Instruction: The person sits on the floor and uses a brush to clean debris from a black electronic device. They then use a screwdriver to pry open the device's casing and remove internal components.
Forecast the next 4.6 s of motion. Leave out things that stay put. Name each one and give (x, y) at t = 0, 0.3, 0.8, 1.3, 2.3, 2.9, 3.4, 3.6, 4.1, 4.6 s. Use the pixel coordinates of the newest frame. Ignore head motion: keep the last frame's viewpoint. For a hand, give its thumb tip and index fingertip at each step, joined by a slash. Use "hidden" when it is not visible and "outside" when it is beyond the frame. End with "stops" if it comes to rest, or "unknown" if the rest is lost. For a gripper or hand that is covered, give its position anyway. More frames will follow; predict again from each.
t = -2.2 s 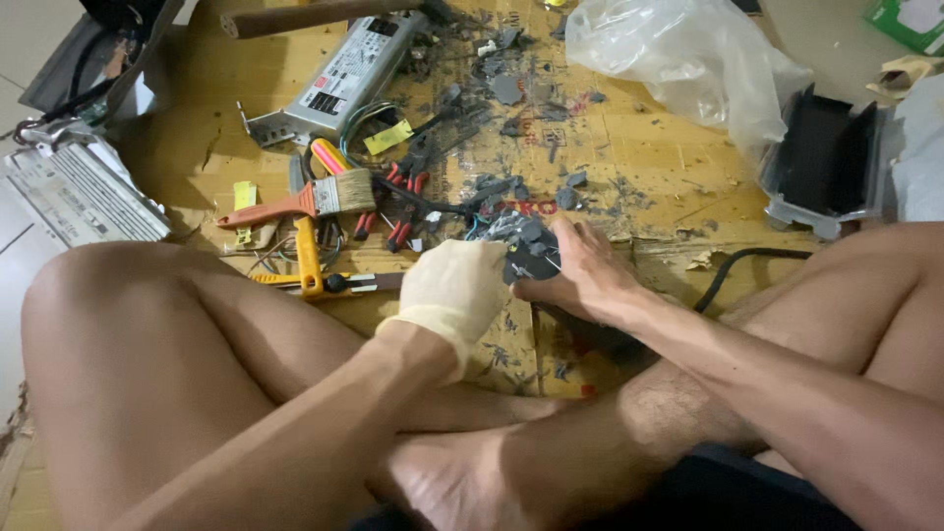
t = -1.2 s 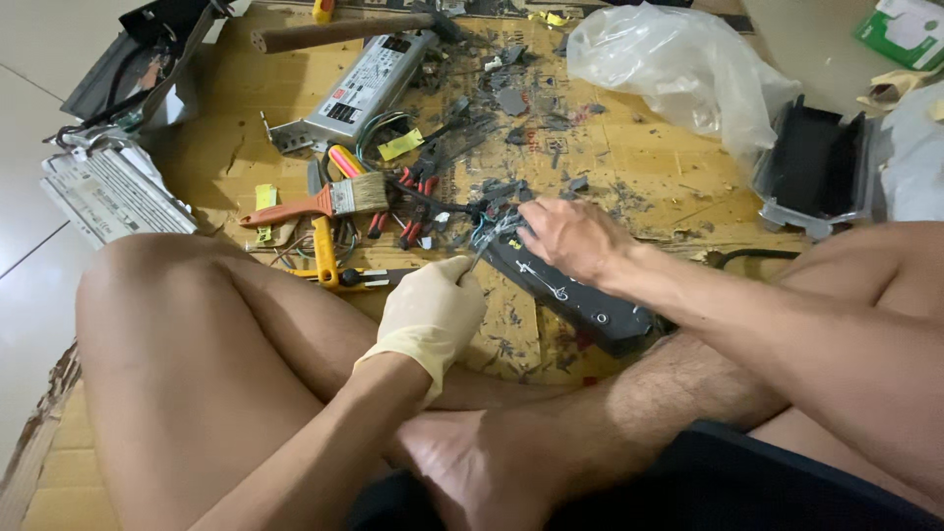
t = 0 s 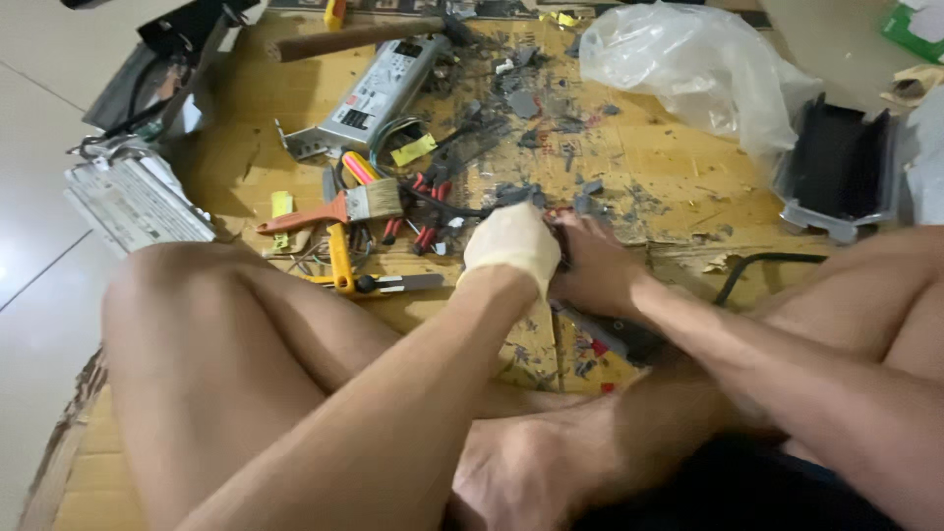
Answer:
black potted electronic device with cables: (590, 310) (577, 283) stops
left hand: (536, 234)/(539, 239) (496, 282)/(501, 276) (502, 284)/(507, 277) (502, 286)/(506, 283) (507, 294)/(509, 292) (506, 294)/(507, 296) stops
right hand: (526, 281)/(548, 224) (522, 221)/(518, 211) (518, 213)/(520, 210) (517, 210)/(520, 211) (529, 204)/(531, 215) (531, 209)/(539, 222) (534, 205)/(542, 218) (537, 207)/(545, 221) (536, 211)/(545, 222) (535, 219)/(542, 227)

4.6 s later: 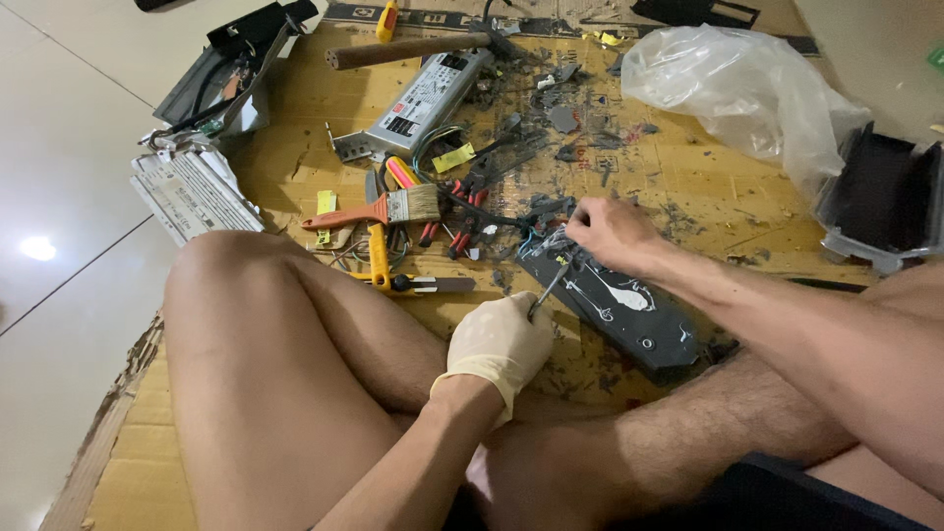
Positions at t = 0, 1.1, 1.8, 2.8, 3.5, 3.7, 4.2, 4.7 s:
black potted electronic device with cables: (611, 301) (595, 295) (610, 270) stops
thin metal prying screwdriver: (547, 289) (546, 285) (546, 288) (529, 273) (548, 280) stops
left hand: (540, 311)/(541, 314) (541, 307)/(536, 299) (537, 314)/(546, 297) (514, 293)/(526, 283) (548, 289)/(560, 293) (546, 275)/(549, 281) (542, 307)/(554, 302) (542, 306)/(553, 305)
right hand: (571, 237)/(577, 245) (567, 305)/(592, 243) (576, 306)/(586, 241) (582, 310)/(584, 245) (599, 308)/(579, 241) (596, 314)/(581, 244) (604, 309)/(581, 240) (592, 317)/(579, 242)

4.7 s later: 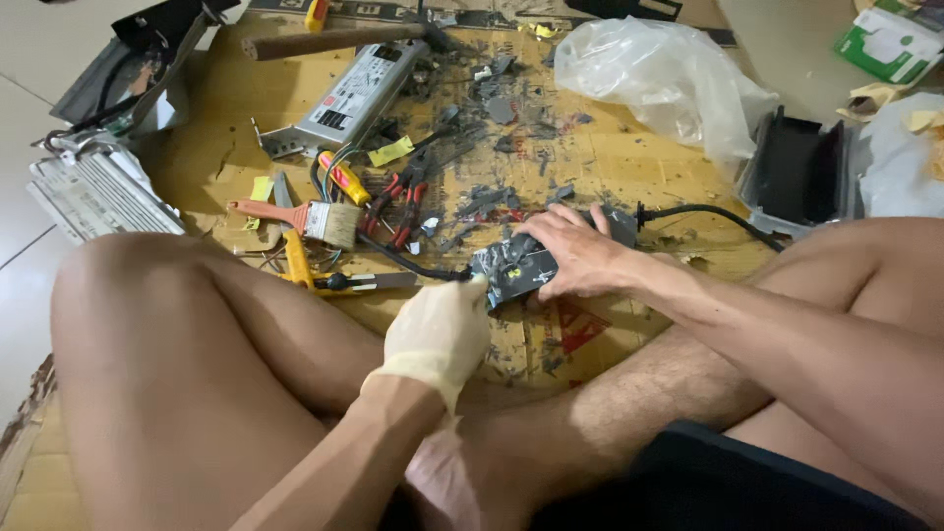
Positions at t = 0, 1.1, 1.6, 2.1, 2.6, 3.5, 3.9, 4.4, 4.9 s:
thin metal prying screwdriver: (484, 276) (491, 260) (494, 258) (487, 266) (492, 256) (491, 264) (487, 256) (482, 278) (481, 284)
left hand: (475, 297)/(489, 296) (485, 287)/(497, 286) (485, 287)/(493, 281) (482, 292)/(493, 277) (487, 275)/(496, 278) (486, 285)/(494, 285) (481, 278)/(490, 277) (474, 297)/(486, 287) (474, 308)/(486, 292)
right hand: (531, 305)/(517, 231) (526, 307)/(519, 233) (534, 299)/(518, 232) (531, 303)/(518, 233) (528, 303)/(518, 232) (527, 301)/(519, 231) (529, 298)/(518, 233) (486, 258)/(497, 236) (495, 239)/(497, 242)

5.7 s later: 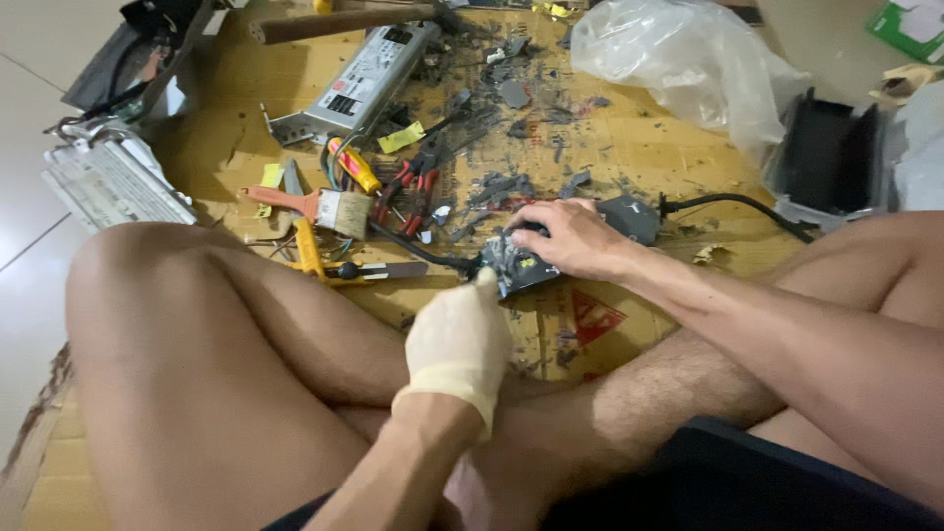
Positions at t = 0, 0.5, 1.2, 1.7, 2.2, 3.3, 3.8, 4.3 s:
thin metal prying screwdriver: (493, 270) (493, 266) (489, 253) (497, 253) (506, 248) (505, 250) (502, 271) (509, 263)
left hand: (487, 299)/(490, 276) (484, 293)/(493, 277) (479, 282)/(488, 269) (493, 277)/(504, 269) (501, 271)/(507, 270) (499, 271)/(506, 266) (490, 294)/(502, 281) (500, 287)/(513, 277)
right hand: (512, 234)/(511, 230) (505, 242)/(514, 231) (532, 235)/(542, 223) (535, 281)/(538, 213) (552, 287)/(546, 217) (555, 285)/(551, 221) (582, 246)/(558, 178) (549, 239)/(606, 168)

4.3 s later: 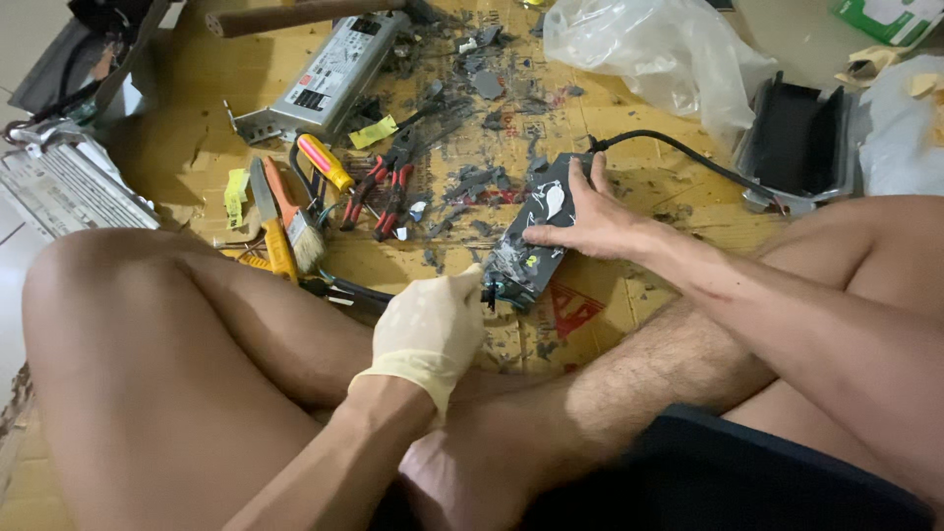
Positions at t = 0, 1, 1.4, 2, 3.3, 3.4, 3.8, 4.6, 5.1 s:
thin metal prying screwdriver: (484, 264) (493, 262) (469, 270) (471, 274) (488, 262) (484, 256) (483, 258) (496, 278) (505, 283)
left hand: (475, 289)/(489, 278) (482, 282)/(493, 272) (468, 287)/(475, 280) (463, 287)/(467, 276) (482, 293)/(486, 270) (481, 282)/(484, 262) (472, 280)/(479, 263) (483, 305)/(495, 282) (497, 318)/(503, 301)
right hand: (523, 237)/(578, 164) (522, 241)/(576, 165) (507, 250)/(518, 200) (481, 262)/(487, 254) (528, 218)/(575, 165) (528, 216)/(576, 164) (525, 218)/(566, 166) (511, 193)/(512, 200) (529, 219)/(568, 164)

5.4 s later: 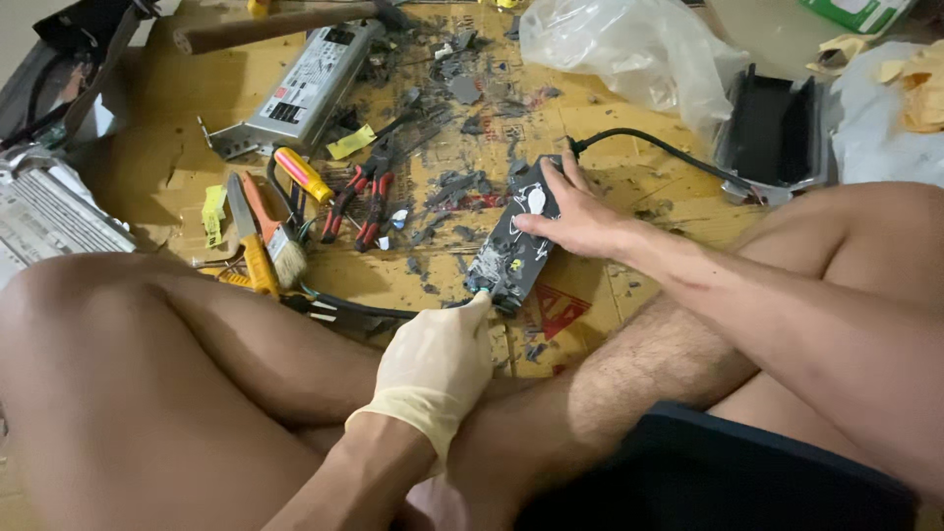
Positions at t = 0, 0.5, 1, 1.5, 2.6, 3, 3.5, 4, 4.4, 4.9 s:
black potted electronic device with cables: (524, 230) (520, 229) (521, 232) (524, 230) (519, 214) (532, 209) (532, 214) (525, 224) (531, 212) (533, 208)
thin metal prying screwdriver: (488, 292) (492, 280) (493, 289) (500, 298) (516, 256) (516, 260) (517, 263) (503, 274) (517, 256) (516, 245)
left hand: (477, 324)/(489, 299) (487, 303)/(499, 289) (485, 315)/(497, 296) (491, 319)/(508, 308) (511, 297)/(514, 274) (524, 278)/(524, 279) (507, 300)/(505, 302) (495, 300)/(511, 297) (511, 286)/(525, 275) (507, 268)/(519, 260)
right hand: (512, 225)/(545, 164) (513, 224)/(542, 160) (513, 225)/(542, 161) (513, 226)/(544, 161) (515, 219)/(543, 160) (526, 227)/(549, 178) (546, 257)/(529, 243) (601, 168)/(616, 173) (535, 185)/(576, 140) (542, 191)/(586, 164)

